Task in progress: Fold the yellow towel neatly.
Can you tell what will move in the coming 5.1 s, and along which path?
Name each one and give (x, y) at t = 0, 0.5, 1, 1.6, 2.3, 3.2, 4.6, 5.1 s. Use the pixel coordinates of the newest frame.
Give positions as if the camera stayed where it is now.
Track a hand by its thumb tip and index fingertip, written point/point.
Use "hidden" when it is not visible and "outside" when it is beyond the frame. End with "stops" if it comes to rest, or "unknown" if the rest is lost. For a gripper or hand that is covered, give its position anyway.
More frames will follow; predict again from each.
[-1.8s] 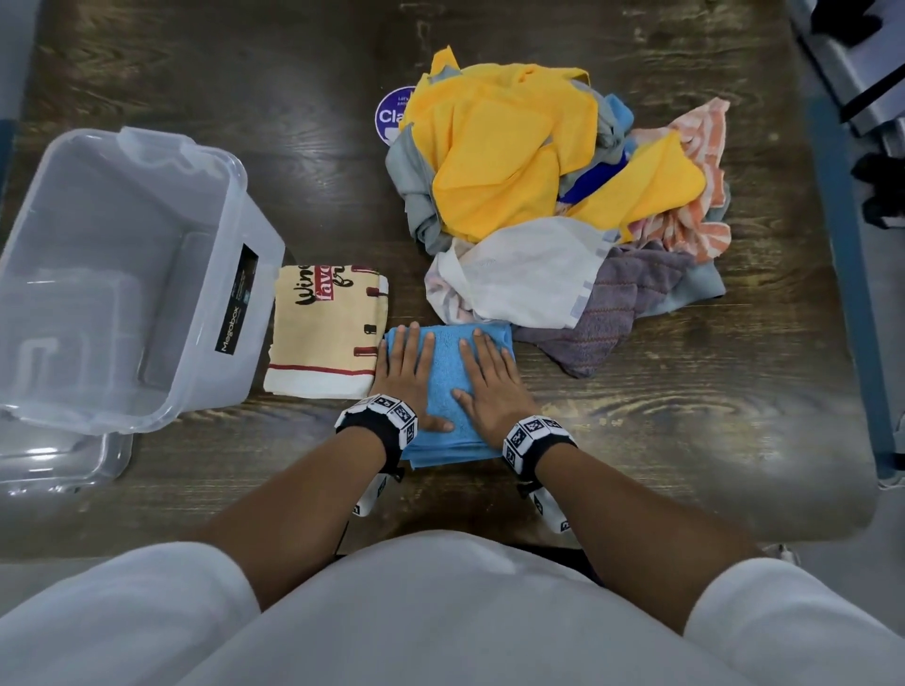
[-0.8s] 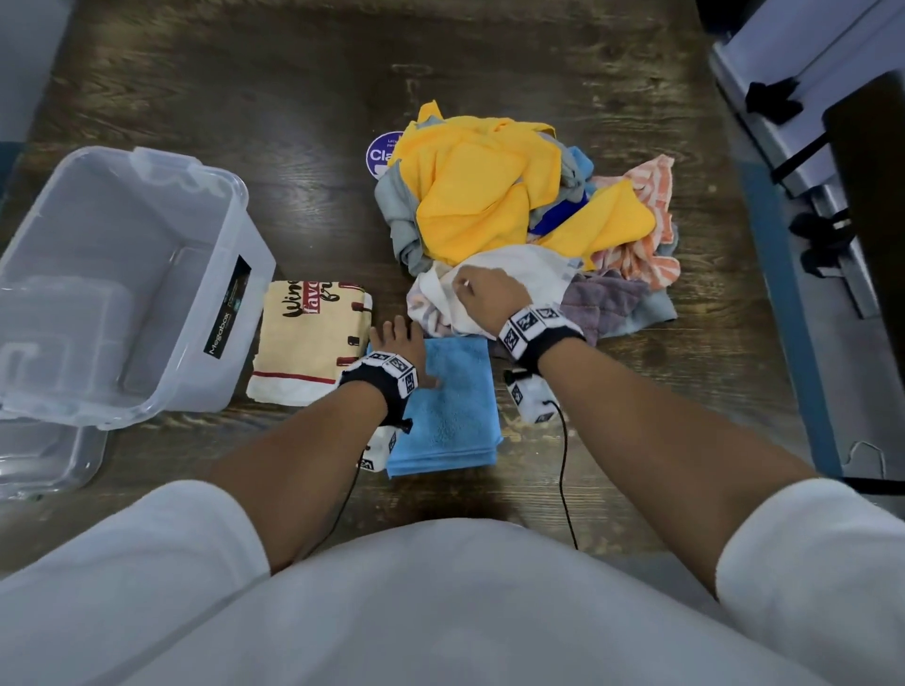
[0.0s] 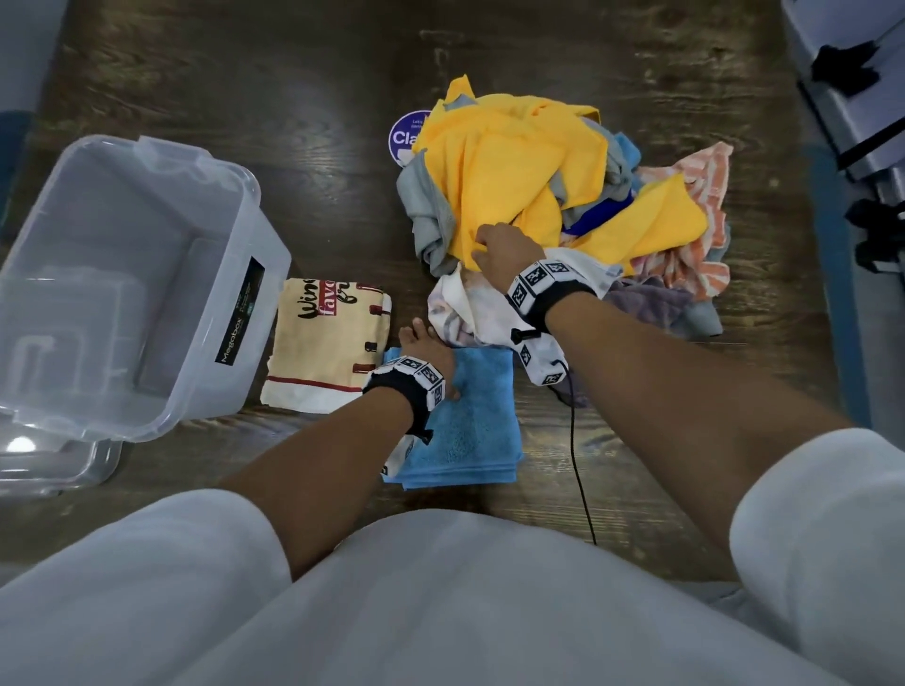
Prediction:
yellow towel: (506, 177) (499, 195) (552, 206) (520, 236) (471, 273) (456, 251) (485, 345) (487, 354)
left hand: (461, 387)/(441, 329) (453, 285)/(441, 283) outside (509, 128)/(478, 113) (438, 193)/(396, 181) (445, 79)/(455, 93) (497, 240)/(503, 242) (492, 247)/(523, 240)
right hand: (477, 244)/(479, 238) (555, 93)/(549, 79) outside (657, 16)/(646, 6) (608, 161)/(606, 186) (543, 268)/(559, 281) (538, 303)/(518, 259) (528, 312)/(511, 262)

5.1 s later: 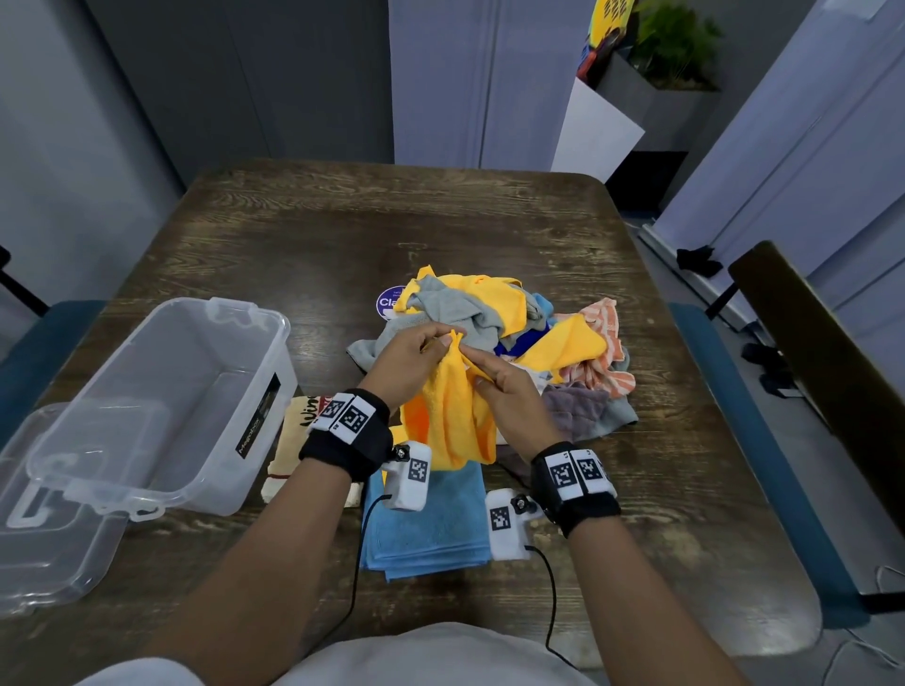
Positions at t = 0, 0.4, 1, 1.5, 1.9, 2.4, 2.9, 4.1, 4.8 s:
yellow towel: (451, 410) (434, 349) (436, 302) (444, 366) (458, 361) (459, 374) (412, 336) (448, 459) (442, 438)
left hand: (448, 333)/(466, 329) (408, 259)/(409, 265) (354, 189)/(362, 195) (387, 267)/(378, 249) (469, 288)/(467, 286) (469, 265)/(454, 267) (363, 173)/(352, 176) (460, 440)/(463, 430) (449, 414)/(452, 418)
right hand: (476, 377)/(461, 346) (483, 366)/(459, 337) (484, 281)/(480, 263) (484, 280)/(463, 297) (502, 252)/(453, 300) (465, 312)/(460, 328) (469, 425)/(474, 442) (474, 457)/(447, 443) (480, 410)/(457, 427)

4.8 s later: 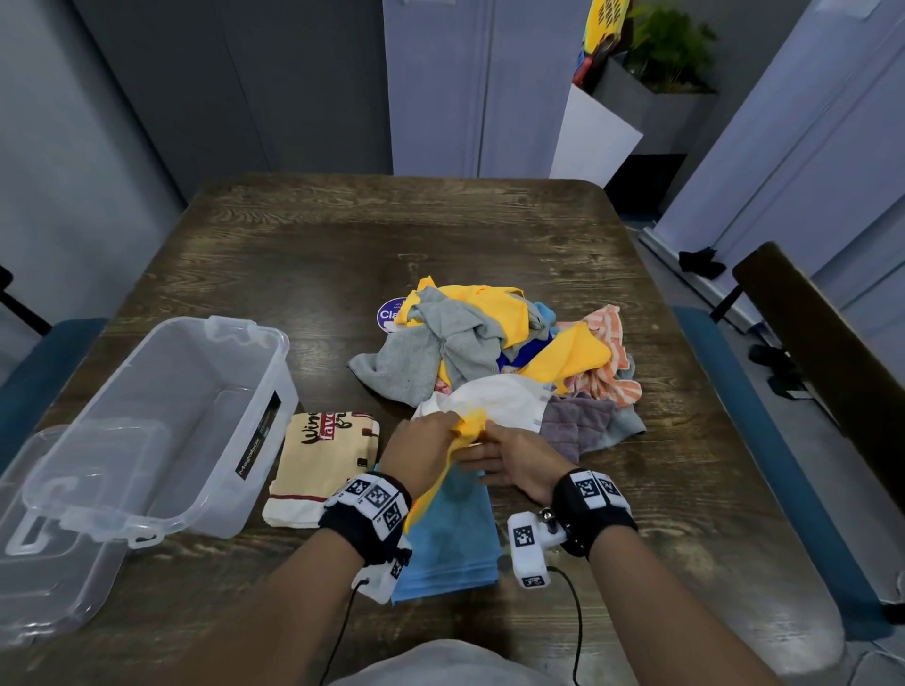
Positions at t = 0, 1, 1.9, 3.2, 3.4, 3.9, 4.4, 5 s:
yellow towel: (445, 455) (447, 431) (474, 453) (431, 520) (427, 514) stops
left hand: (451, 431)/(454, 434) (380, 376)/(387, 384) (447, 395)/(446, 408) (383, 478)/(368, 489) (384, 473)/(366, 483) (390, 469)/(362, 477) (426, 493)/(409, 464) (416, 458)/(404, 460)
right hand: (484, 426)/(460, 443) (508, 370)/(498, 373) (463, 406)/(454, 400) (475, 476)/(479, 488) (471, 471)/(478, 476) (473, 473)/(487, 476) (444, 504)/(447, 471) (442, 504)/(446, 481)

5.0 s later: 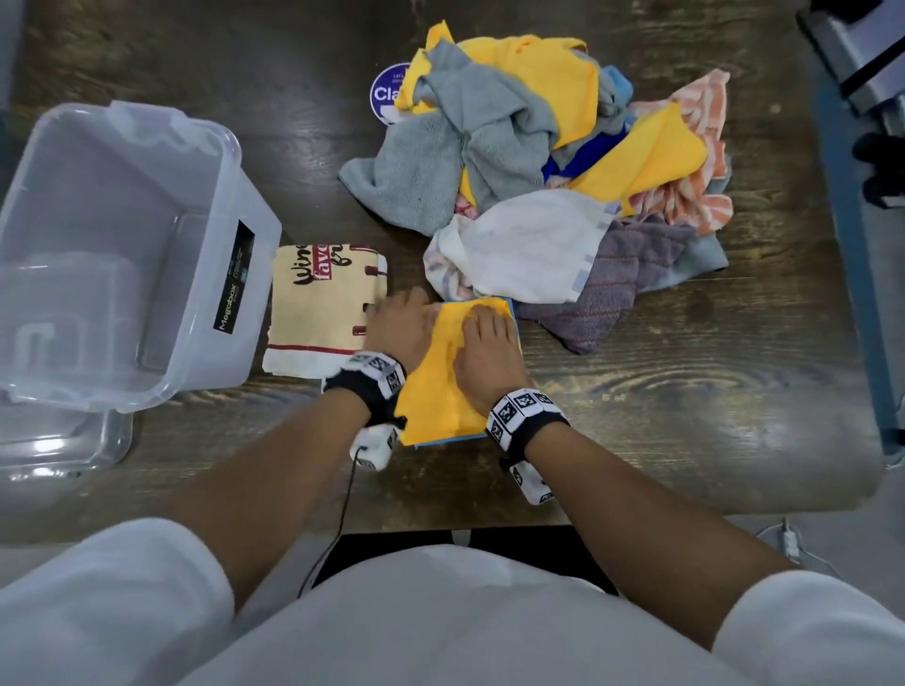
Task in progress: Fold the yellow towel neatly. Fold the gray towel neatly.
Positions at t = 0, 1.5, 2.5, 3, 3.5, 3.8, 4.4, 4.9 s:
yellow towel: (445, 372) (461, 428) stops
gray towel: (404, 174) (418, 222) (467, 184) (461, 267) (442, 206) (453, 194) (481, 299) (488, 338)
left hand: (434, 303)/(419, 303) (392, 116)/(417, 104) outside (338, 92)/(374, 89) outside outside (417, 200)/(419, 207) (506, 265)/(513, 261)
right hand: (465, 352)/(470, 327) (468, 274)/(472, 274) (509, 153)/(559, 59) (650, 19)/(616, 35) (594, 192)/(564, 203) (615, 184)/(617, 189) (563, 260)/(569, 289) (535, 281)/(525, 274)

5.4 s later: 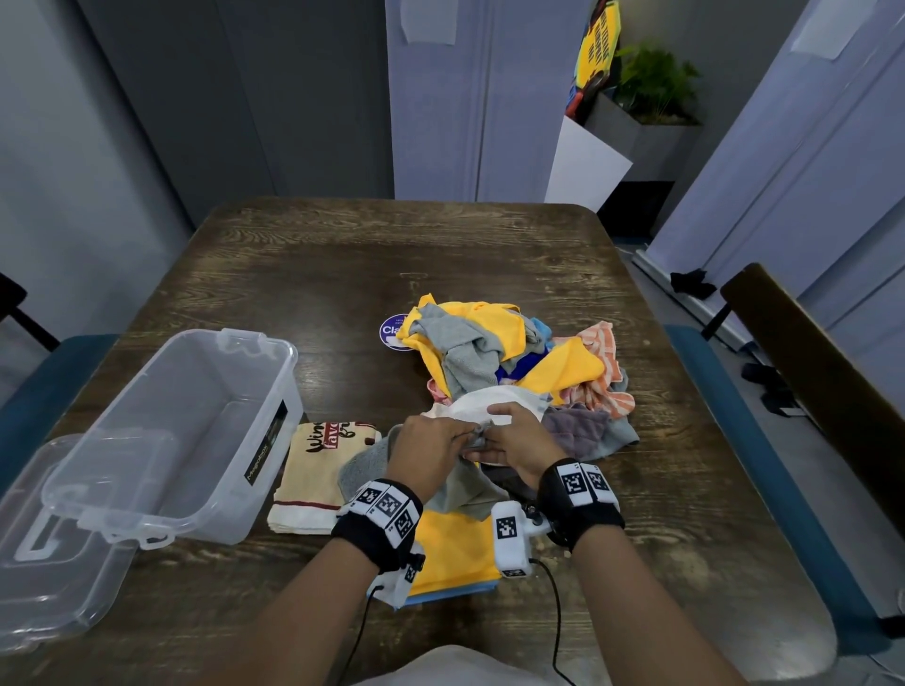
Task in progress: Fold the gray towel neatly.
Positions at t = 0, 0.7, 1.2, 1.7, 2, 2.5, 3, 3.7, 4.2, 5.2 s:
gray towel: (455, 474) (457, 443) (452, 370) (459, 350) (443, 359) (451, 421) (409, 360) (454, 452) (467, 423) (441, 399)
left hand: (474, 429)/(479, 429) (448, 380)/(460, 387) (385, 294)/(401, 297) (356, 277)/(372, 284) (364, 290)/(368, 274) (458, 307)/(445, 315) (361, 208)/(348, 224) (465, 415)/(466, 406) (464, 431)/(470, 409) (378, 358)/(386, 358)
right hand: (480, 429)/(487, 411) (487, 422)/(477, 411) (510, 354)/(509, 356) (531, 270)/(529, 269) (515, 286)/(501, 295) (465, 331)/(448, 341) (458, 448)/(458, 455) (454, 437)/(440, 427) (482, 442)/(452, 412) (492, 359)/(485, 354)

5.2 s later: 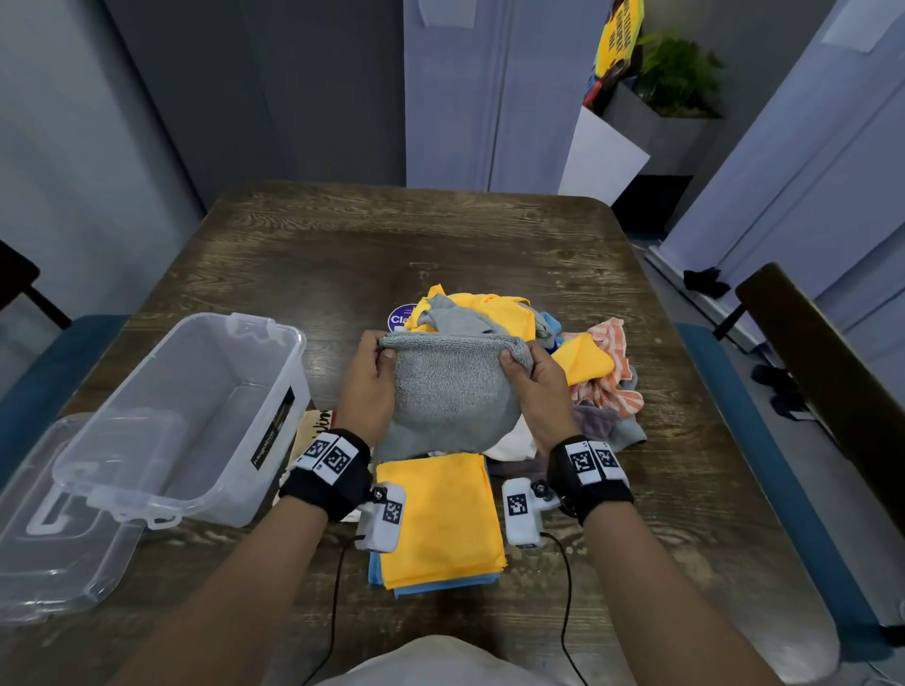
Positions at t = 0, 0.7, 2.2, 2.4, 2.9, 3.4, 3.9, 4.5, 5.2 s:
gray towel: (450, 392) (460, 422) (446, 478) (444, 513) (441, 515) (441, 515) (435, 522) (434, 515) (449, 513)
left hand: (388, 348)/(396, 348) (467, 375)/(459, 359) (407, 425)/(398, 430) (406, 462)/(392, 472) (395, 465)/(375, 479) (403, 469)/(377, 468) (450, 520)/(410, 490) (451, 535)/(418, 450) (451, 530)/(419, 459)
right hand: (503, 353)/(497, 348) (495, 339)/(452, 360) (493, 420)/(498, 433) (486, 456)/(492, 466) (486, 461)/(491, 475) (491, 462)/(492, 463) (450, 489)/(448, 461) (449, 491)/(448, 461) (458, 405)/(464, 414)

